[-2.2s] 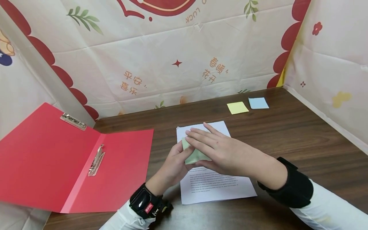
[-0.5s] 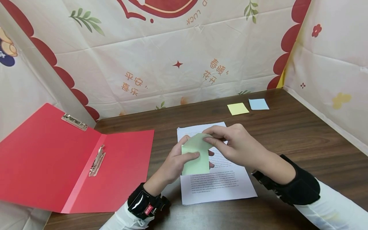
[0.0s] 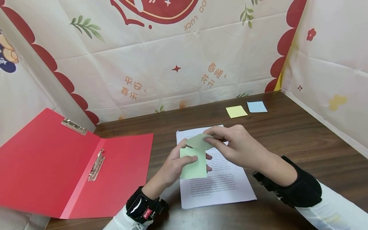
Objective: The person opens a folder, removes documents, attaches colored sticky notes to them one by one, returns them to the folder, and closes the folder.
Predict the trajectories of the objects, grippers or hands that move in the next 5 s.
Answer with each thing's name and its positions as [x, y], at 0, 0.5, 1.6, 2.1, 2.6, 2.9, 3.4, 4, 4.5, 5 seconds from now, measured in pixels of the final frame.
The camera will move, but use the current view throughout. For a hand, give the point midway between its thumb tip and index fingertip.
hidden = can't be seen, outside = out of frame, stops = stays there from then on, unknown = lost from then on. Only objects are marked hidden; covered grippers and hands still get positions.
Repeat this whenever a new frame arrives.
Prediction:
green sticky note pad: [193, 164] [172, 145] [168, 144] [177, 148] [207, 112] [217, 98] [216, 107] [212, 116] stops
single green sticky note: [200, 142] hidden [189, 187] [197, 182] stops
left hand: [205, 149] [180, 135] [175, 132] [184, 136] [200, 144] [211, 190] [216, 197] stops
right hand: [211, 141] [210, 140] [197, 192] [198, 156] [227, 119] [235, 102] [230, 109] [229, 118] [226, 115] [251, 103]

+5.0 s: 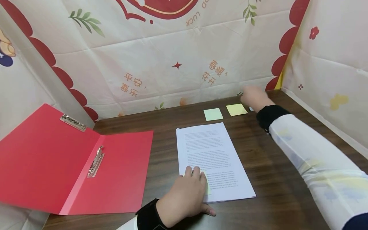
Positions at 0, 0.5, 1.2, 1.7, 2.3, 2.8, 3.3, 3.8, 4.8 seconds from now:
blue sticky note pad: [257, 105] [256, 105] [261, 94] [207, 115] [195, 146] [196, 137] [199, 143] [190, 141] [190, 133]
single blue sticky note: hidden hidden hidden hidden hidden hidden hidden [203, 134] [214, 153]
left hand: [214, 194] [215, 191] [214, 172] [202, 136] [200, 139] [193, 133] [196, 136] [192, 135] [187, 130]
right hand: [252, 102] [268, 108] [271, 99] [220, 125] [214, 138] [215, 140] [213, 146] [217, 140] [226, 155]

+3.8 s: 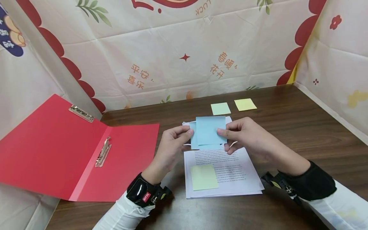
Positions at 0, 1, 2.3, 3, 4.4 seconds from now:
blue sticky note pad: [198, 138] [199, 130] [196, 124] [199, 108] [199, 110]
single blue sticky note: [211, 130] [221, 150] [218, 151] stops
left hand: [200, 131] [194, 126] [194, 119] [198, 107] [195, 107]
right hand: [225, 136] [234, 152] [227, 154] [227, 157] [228, 158]

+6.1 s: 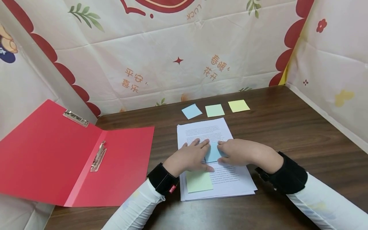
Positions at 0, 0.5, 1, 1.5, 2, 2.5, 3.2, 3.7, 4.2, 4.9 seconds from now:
left hand: [218, 157] [231, 192] [201, 147] [129, 112] [141, 115] [156, 118] [132, 115] [125, 115] [168, 128] [194, 147]
right hand: [223, 156] [224, 160] [240, 126] [244, 128] [234, 140] [233, 134] [224, 155] [226, 158] [225, 156] [226, 152]

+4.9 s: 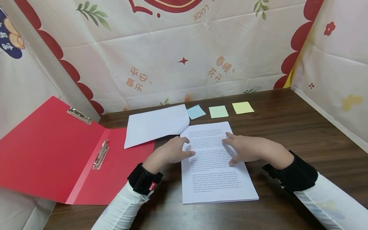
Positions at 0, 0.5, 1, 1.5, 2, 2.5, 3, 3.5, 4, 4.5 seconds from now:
yellow sticky note pad: [243, 107] [243, 107] [237, 108] [248, 115] [237, 112] [211, 150] [206, 148] [200, 142] [203, 142] [204, 150]
left hand: [198, 148] [198, 159] [198, 159] [199, 156] [199, 139] [208, 124] [208, 126] [199, 122] [214, 134] [214, 141]
right hand: [231, 154] [239, 108] [242, 107] [249, 112] [238, 104] [212, 136] [207, 140] [210, 151] [215, 138] [215, 147]

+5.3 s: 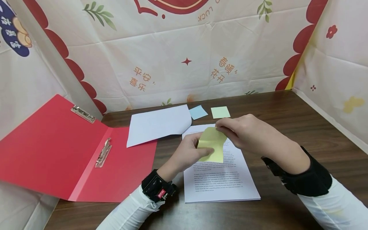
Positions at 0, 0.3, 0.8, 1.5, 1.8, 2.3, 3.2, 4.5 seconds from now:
yellow sticky note pad: [212, 153] [212, 154] [187, 129] [193, 134] [203, 138] [236, 98] [243, 111] [243, 111]
single yellow sticky note: [213, 136] [219, 121] [207, 151] [215, 164] stops
left hand: [220, 146] [220, 142] [196, 121] [203, 127] [212, 129] [216, 151] [220, 182] [218, 179]
right hand: [224, 132] [232, 124] [220, 157] [216, 153] [220, 137] [250, 97] [252, 100] [231, 170]

